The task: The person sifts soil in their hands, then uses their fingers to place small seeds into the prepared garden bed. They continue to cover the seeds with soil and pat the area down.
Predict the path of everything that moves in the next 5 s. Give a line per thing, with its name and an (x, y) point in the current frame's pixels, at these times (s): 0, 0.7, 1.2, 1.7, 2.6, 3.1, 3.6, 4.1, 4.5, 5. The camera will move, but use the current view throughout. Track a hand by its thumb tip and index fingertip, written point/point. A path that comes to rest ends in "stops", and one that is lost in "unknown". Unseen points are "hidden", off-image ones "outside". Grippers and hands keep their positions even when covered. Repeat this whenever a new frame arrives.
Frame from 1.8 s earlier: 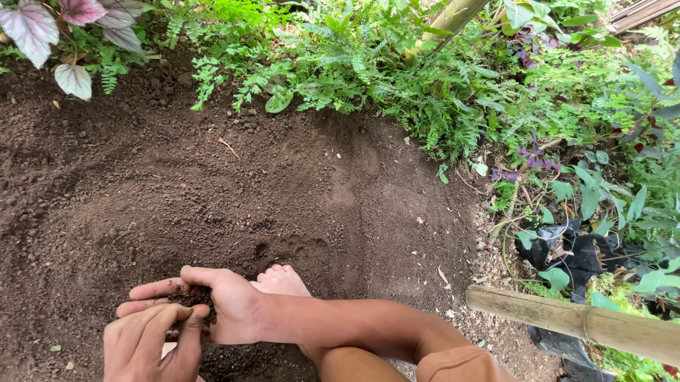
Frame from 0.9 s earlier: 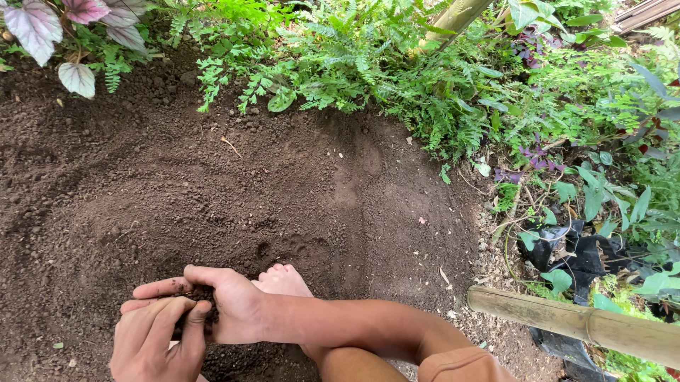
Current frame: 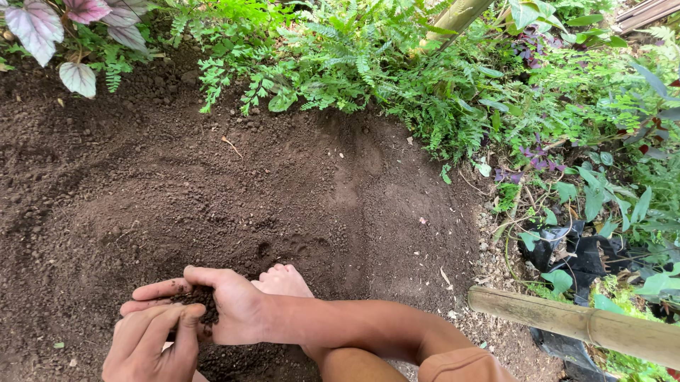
handful of dark soil: (201, 300) (215, 271) (236, 251) (235, 263) (271, 234) (270, 244) (270, 248) (253, 254) (260, 255) (253, 261)
left hand: (195, 306)/(184, 305) (211, 281)/(197, 278) (238, 273)/(242, 260) (245, 280)/(237, 257) (291, 325)/(288, 321) (280, 265)/(277, 253) (270, 263)/(260, 257) (215, 249)/(190, 263) (257, 274)/(261, 255) (251, 265)/(235, 272)
right hand: (185, 274)/(153, 298) (199, 246)/(158, 265) (213, 231)/(192, 243) (223, 228)/(188, 235) (277, 199)/(236, 196) (257, 214)/(212, 217) (258, 218)/(217, 218) (257, 218)/(216, 219) (248, 225)/(205, 226) (243, 229)/(203, 231)

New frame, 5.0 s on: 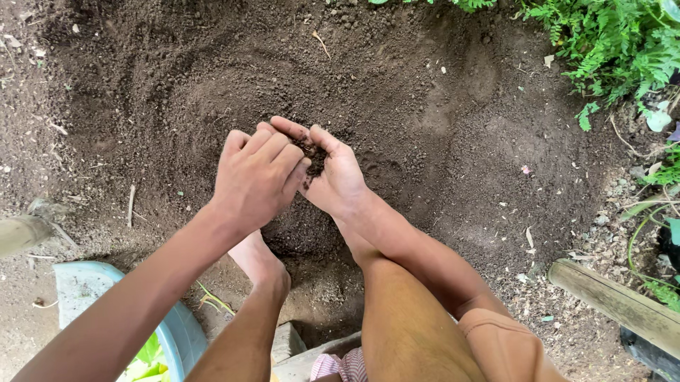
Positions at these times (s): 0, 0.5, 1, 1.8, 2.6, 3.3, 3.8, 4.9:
handful of dark soil: (313, 158) (301, 163) (297, 162) (295, 161) (301, 170) (292, 166) (292, 166) (277, 192)
left hand: (308, 160)/(295, 163) (288, 156)/(280, 157) (256, 144)/(234, 152) (269, 155)/(266, 137) (299, 168)/(293, 161) (236, 121)/(240, 115) (192, 101)/(187, 112) (288, 183)/(292, 162)
right hand: (312, 127)/(277, 121) (308, 125)/(271, 124) (305, 127)/(268, 121) (303, 123)/(267, 124) (300, 126)/(258, 124) (295, 138)/(262, 127) (297, 138)/(261, 127) (290, 144)/(248, 154)

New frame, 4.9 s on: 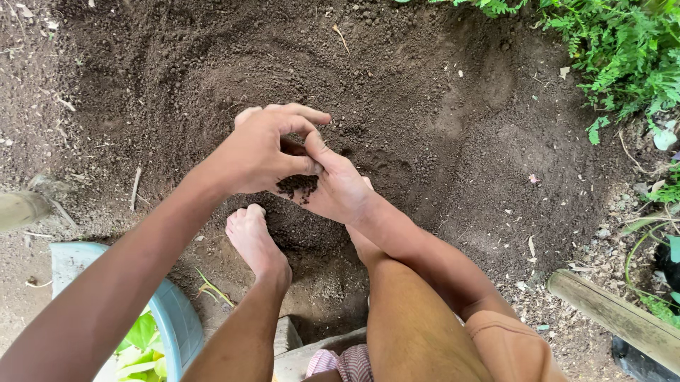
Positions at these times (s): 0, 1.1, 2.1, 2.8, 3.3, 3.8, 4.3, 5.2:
handful of dark soil: (297, 178) (303, 163) (320, 162) (321, 163) (315, 160) (320, 162) stops
left hand: (312, 169)/(316, 148) (240, 87)/(214, 107) (305, 172)/(322, 145) (307, 161)/(315, 147) (307, 146)/(306, 133) (308, 167)/(313, 153) (325, 189)/(332, 159) (312, 176)/(309, 162)
right hand: (315, 130)/(271, 137) (333, 112)/(268, 121) (348, 112)/(282, 118) (342, 109)/(277, 115) (342, 113)/(291, 126) (341, 113)/(284, 116) (345, 108)/(278, 114) (344, 110)/(277, 118)

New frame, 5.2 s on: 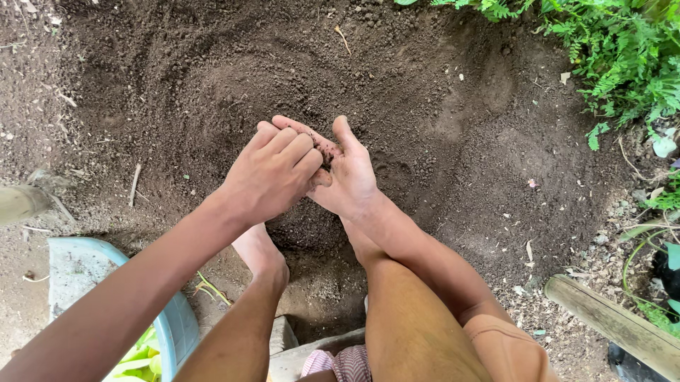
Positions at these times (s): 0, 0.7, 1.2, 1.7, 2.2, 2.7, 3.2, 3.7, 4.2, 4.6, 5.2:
left hand: (312, 179)/(309, 165) (317, 178)/(326, 163) (310, 171)/(322, 150) (318, 176)/(328, 157) (317, 174)/(328, 152) (323, 174)/(330, 156) (312, 171)/(321, 151) (319, 165)/(302, 161) (304, 179)/(314, 159) (302, 168)/(308, 157) (305, 162)/(294, 162)
right hand: (345, 113)/(277, 120) (348, 115)/(279, 117) (346, 112)/(277, 116) (346, 114)/(277, 119) (345, 118)/(283, 122) (343, 118)/(289, 130) (343, 112)/(300, 136) (345, 115)/(287, 121) (346, 116)/(281, 122) stops

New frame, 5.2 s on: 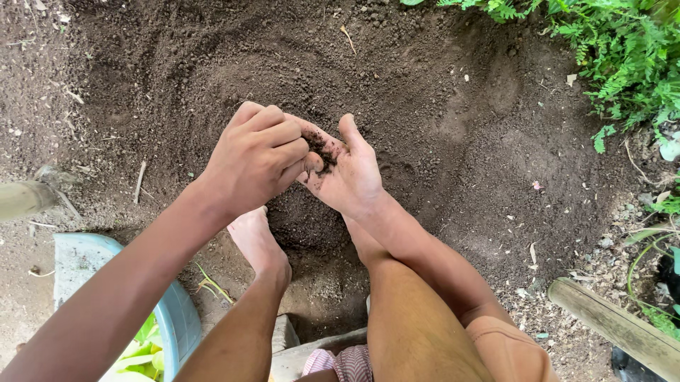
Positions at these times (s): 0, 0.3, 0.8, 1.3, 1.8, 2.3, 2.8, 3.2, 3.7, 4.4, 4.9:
left hand: (311, 159)/(300, 158) (298, 153)/(318, 138) (301, 154)/(309, 150) (303, 175)/(309, 150) (311, 166)/(309, 153) (311, 163)/(299, 157) (307, 170)/(316, 161) (315, 171)/(320, 161) (318, 169)/(311, 157) (317, 185)/(324, 172) (321, 181)/(325, 158)
right hand: (350, 114)/(289, 121) (351, 114)/(290, 119) (350, 115)/(290, 121) (350, 110)/(285, 116) (345, 114)/(288, 122) (347, 114)/(290, 119) (347, 115)/(292, 124) (347, 116)/(288, 120) (349, 121)/(303, 130) (347, 113)/(281, 116) (345, 112)/(279, 114)

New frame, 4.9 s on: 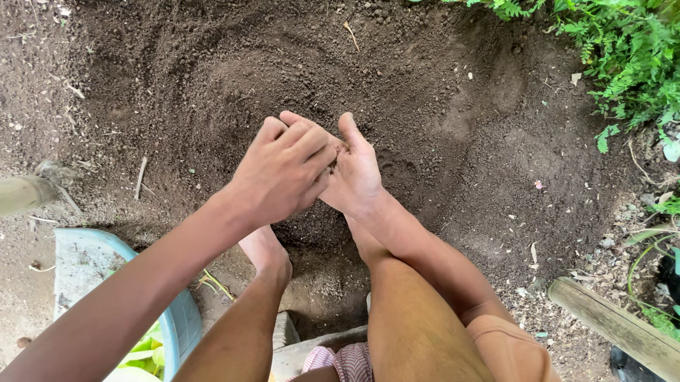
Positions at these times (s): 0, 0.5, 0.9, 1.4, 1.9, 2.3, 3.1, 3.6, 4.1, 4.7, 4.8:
handful of dark soil: hidden (329, 161) (326, 158) (320, 153) (312, 151) (315, 152) stops
left hand: (324, 178)/(328, 154) (320, 163)/(320, 147) (322, 157)/(310, 150) (309, 165)/(295, 158) (286, 145)/(303, 129) (288, 167)/(294, 149) (302, 145)/(285, 142) (298, 156)/(291, 151) (295, 172)/(300, 148) (299, 164)/(294, 153) (304, 160)/(293, 154)
right hand: (348, 108)/(282, 110) (350, 113)/(296, 121) (349, 112)/(293, 115) (351, 114)/(292, 119) (349, 111)/(292, 118) (351, 108)/(286, 114) (349, 108)/(286, 115) (350, 111)/(288, 116) (350, 108)/(284, 113) (348, 107)/(285, 111) (350, 110)/(288, 116)

